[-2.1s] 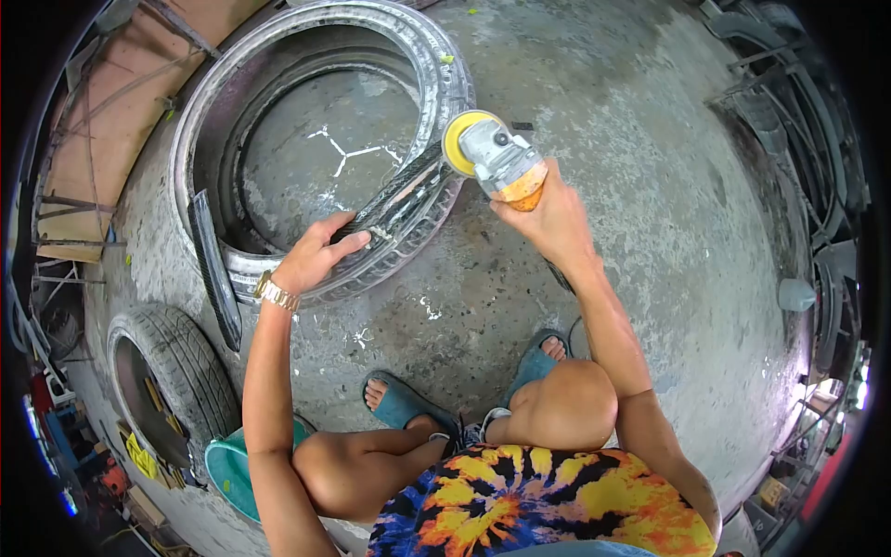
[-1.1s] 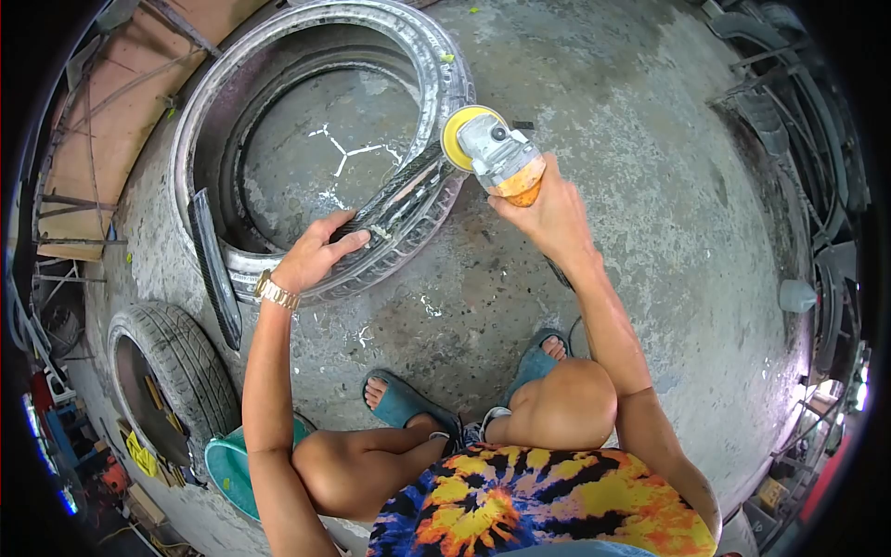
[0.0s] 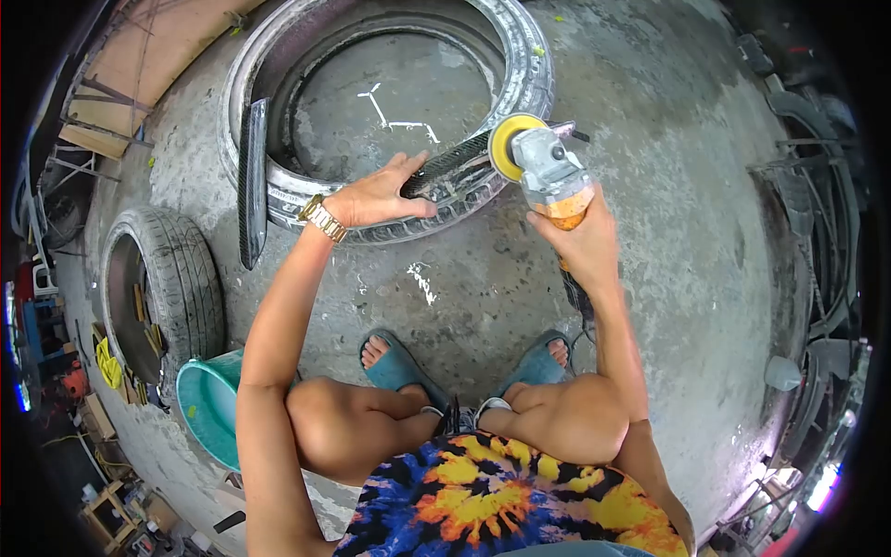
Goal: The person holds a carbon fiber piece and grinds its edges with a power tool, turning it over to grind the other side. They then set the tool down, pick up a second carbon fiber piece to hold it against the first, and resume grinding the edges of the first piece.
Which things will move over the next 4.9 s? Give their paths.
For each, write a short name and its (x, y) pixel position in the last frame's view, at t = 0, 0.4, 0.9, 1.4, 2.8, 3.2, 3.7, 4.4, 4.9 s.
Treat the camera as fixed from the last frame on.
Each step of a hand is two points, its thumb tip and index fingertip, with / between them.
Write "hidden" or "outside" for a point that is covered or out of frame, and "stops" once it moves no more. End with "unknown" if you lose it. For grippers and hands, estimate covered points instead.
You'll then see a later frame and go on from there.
angle grinder with yellow disc: (551, 177) (520, 181) (528, 183) (518, 176) (510, 174) (506, 177) (508, 174) (502, 176) (501, 178)
right hand: (533, 215)/(569, 194) (502, 222)/(538, 195) (513, 225)/(545, 196) (506, 217)/(537, 189) (499, 217)/(528, 184) (492, 220)/(529, 191) (499, 217)/(527, 185) (488, 219)/(523, 187) (491, 223)/(520, 187)

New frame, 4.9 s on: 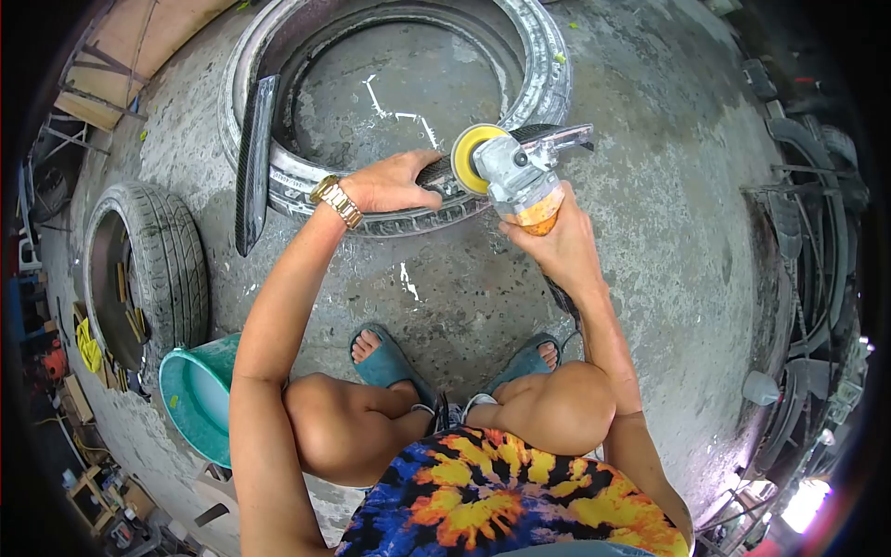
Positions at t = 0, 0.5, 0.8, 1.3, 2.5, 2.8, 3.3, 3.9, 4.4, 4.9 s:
angle grinder with yellow disc: (519, 182) (544, 176) (537, 176) (541, 177) (528, 181) (523, 180) (523, 178) (516, 179) (537, 172) (508, 179)
right hand: (506, 226)/(537, 192) (525, 210)/(562, 189) (521, 215)/(552, 190) (525, 218)/(556, 190) (516, 223)/(547, 192) (513, 221)/(546, 189) (510, 218)/(542, 187) (504, 222)/(536, 189) (523, 212)/(554, 184) (497, 219)/(538, 190)

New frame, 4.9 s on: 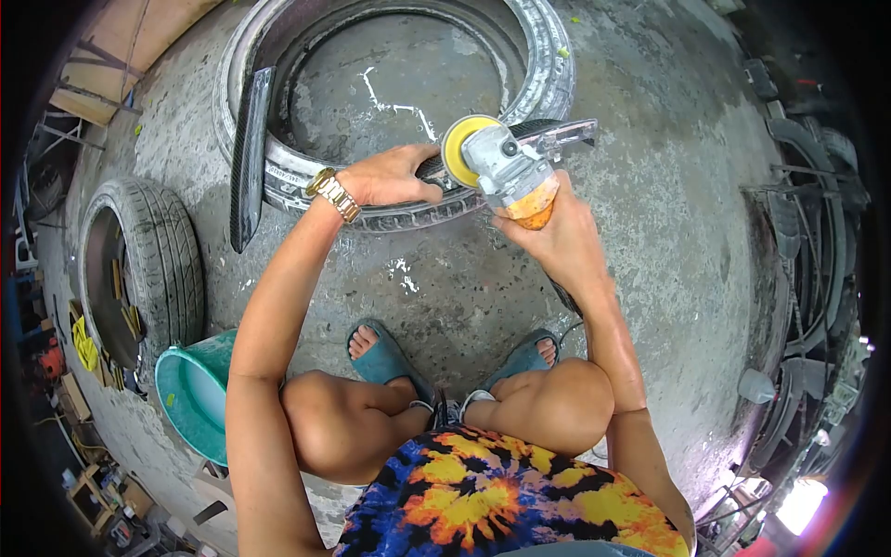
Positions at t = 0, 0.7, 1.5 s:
angle grinder with yellow disc: (511, 175) (520, 173) (540, 169)
right hand: (500, 216)/(541, 188) (507, 221)/(540, 187) (522, 211)/(559, 182)

